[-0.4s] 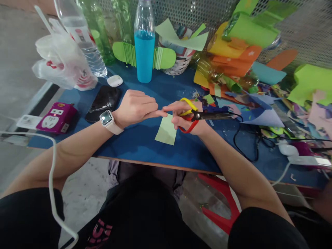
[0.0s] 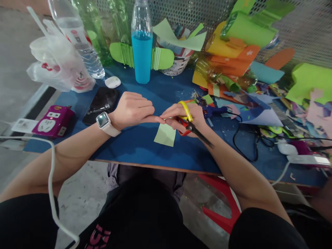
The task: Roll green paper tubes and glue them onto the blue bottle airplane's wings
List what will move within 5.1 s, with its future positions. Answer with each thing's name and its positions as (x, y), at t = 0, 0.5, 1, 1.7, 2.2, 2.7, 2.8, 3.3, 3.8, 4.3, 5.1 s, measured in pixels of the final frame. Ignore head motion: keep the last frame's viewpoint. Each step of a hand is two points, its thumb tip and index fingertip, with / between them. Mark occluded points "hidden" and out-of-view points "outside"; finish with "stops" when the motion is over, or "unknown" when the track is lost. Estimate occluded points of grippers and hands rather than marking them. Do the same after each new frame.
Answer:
light green paper sheet: (166, 133) (166, 133) (166, 133) (166, 133) (167, 130) (168, 120) (166, 120) (178, 96) (168, 93) (152, 75) (158, 84)
red and yellow scissors: (190, 126) (181, 129) (187, 123) (186, 121) (242, 82) (194, 105) (186, 108) (204, 95) (195, 102) (183, 113) (181, 116)
left hand: (165, 128)/(141, 116) (166, 132)/(145, 119) (168, 131)/(150, 127) (167, 131)/(151, 128) (167, 127)/(166, 114) (165, 117)/(163, 116) (165, 116)/(163, 115) (175, 111)/(164, 114) (173, 97)/(167, 108) (156, 81)/(158, 97) (165, 88)/(163, 97)
right hand: (164, 122)/(161, 122) (161, 127)/(165, 128) (165, 117)/(162, 115) (170, 112)/(169, 118) (206, 76)/(206, 76) unknown

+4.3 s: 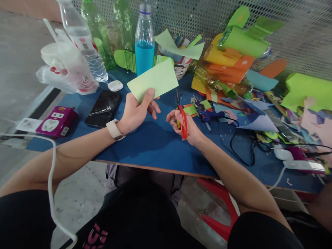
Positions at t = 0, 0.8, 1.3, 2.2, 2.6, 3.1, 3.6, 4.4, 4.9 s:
light green paper sheet: (153, 81) (159, 89) (160, 89) (161, 91) (162, 93) (163, 97) (163, 97) (160, 101) (162, 102)
left hand: (156, 86)/(158, 101) (165, 93)/(163, 101) (165, 94)/(164, 101) (165, 96)/(163, 110) (166, 97)/(164, 111) (169, 100)/(163, 115) (168, 101)/(164, 114) (171, 104)/(164, 116) (171, 106)/(164, 118)
right hand: (174, 108)/(170, 122) (171, 113)/(177, 127) (172, 111)/(174, 129) (171, 112)/(176, 132) (170, 112)/(177, 133) (171, 112)/(175, 133) stops

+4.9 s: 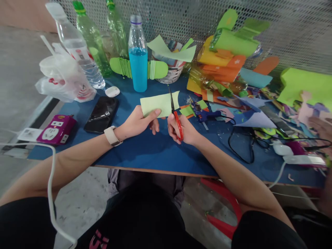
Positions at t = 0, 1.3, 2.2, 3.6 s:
light green paper sheet: (156, 106) (140, 92) (142, 96) (144, 96)
red and yellow scissors: (175, 116) (170, 126) stops
small light green paper offcut: (176, 100) (162, 109) (162, 110) hidden
left hand: (165, 109)/(160, 121) (149, 89)/(149, 105) (150, 93)/(150, 108) (152, 95)/(152, 109)
right hand: (166, 113)/(172, 132) (161, 115)/(162, 110) (160, 107)/(161, 109) (211, 166)/(206, 166)

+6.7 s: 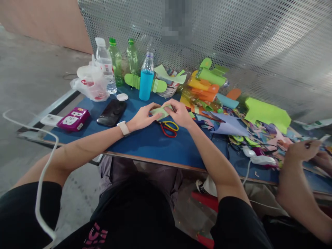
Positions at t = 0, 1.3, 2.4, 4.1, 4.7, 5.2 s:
light green paper sheet: (159, 113) (164, 122) (167, 125) (165, 121) (165, 121) (167, 123)
left hand: (163, 114)/(161, 110) (165, 114)/(163, 117) (167, 122)/(165, 119) (170, 114)/(164, 115) (170, 111)/(164, 114) (171, 113)/(165, 117)
right hand: (163, 108)/(163, 110) (160, 117)/(164, 115) (161, 117)/(163, 117) (167, 112)/(164, 112) stops

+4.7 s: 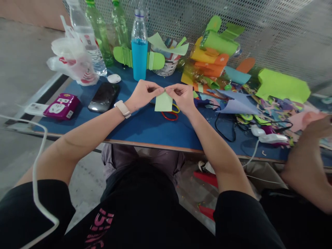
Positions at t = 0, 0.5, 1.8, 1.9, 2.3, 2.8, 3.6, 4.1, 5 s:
light green paper sheet: (164, 102) (167, 104) (161, 104) (162, 103) (164, 104) (163, 106) (162, 107) stops
left hand: (168, 89)/(162, 95) (169, 91)/(164, 98) (163, 95)/(163, 95) (164, 94)/(164, 95) (164, 95)/(163, 97) (164, 97)/(164, 99) (165, 98)/(164, 100) (164, 98)/(162, 101) (163, 100)/(162, 101)
right hand: (166, 89)/(165, 92) (165, 93)/(163, 94) (163, 94)/(163, 96) (164, 92)/(163, 96) (164, 94)/(164, 96) (164, 97)/(164, 97) (163, 98)/(162, 99) (162, 99)/(161, 100) (162, 102)/(161, 101)

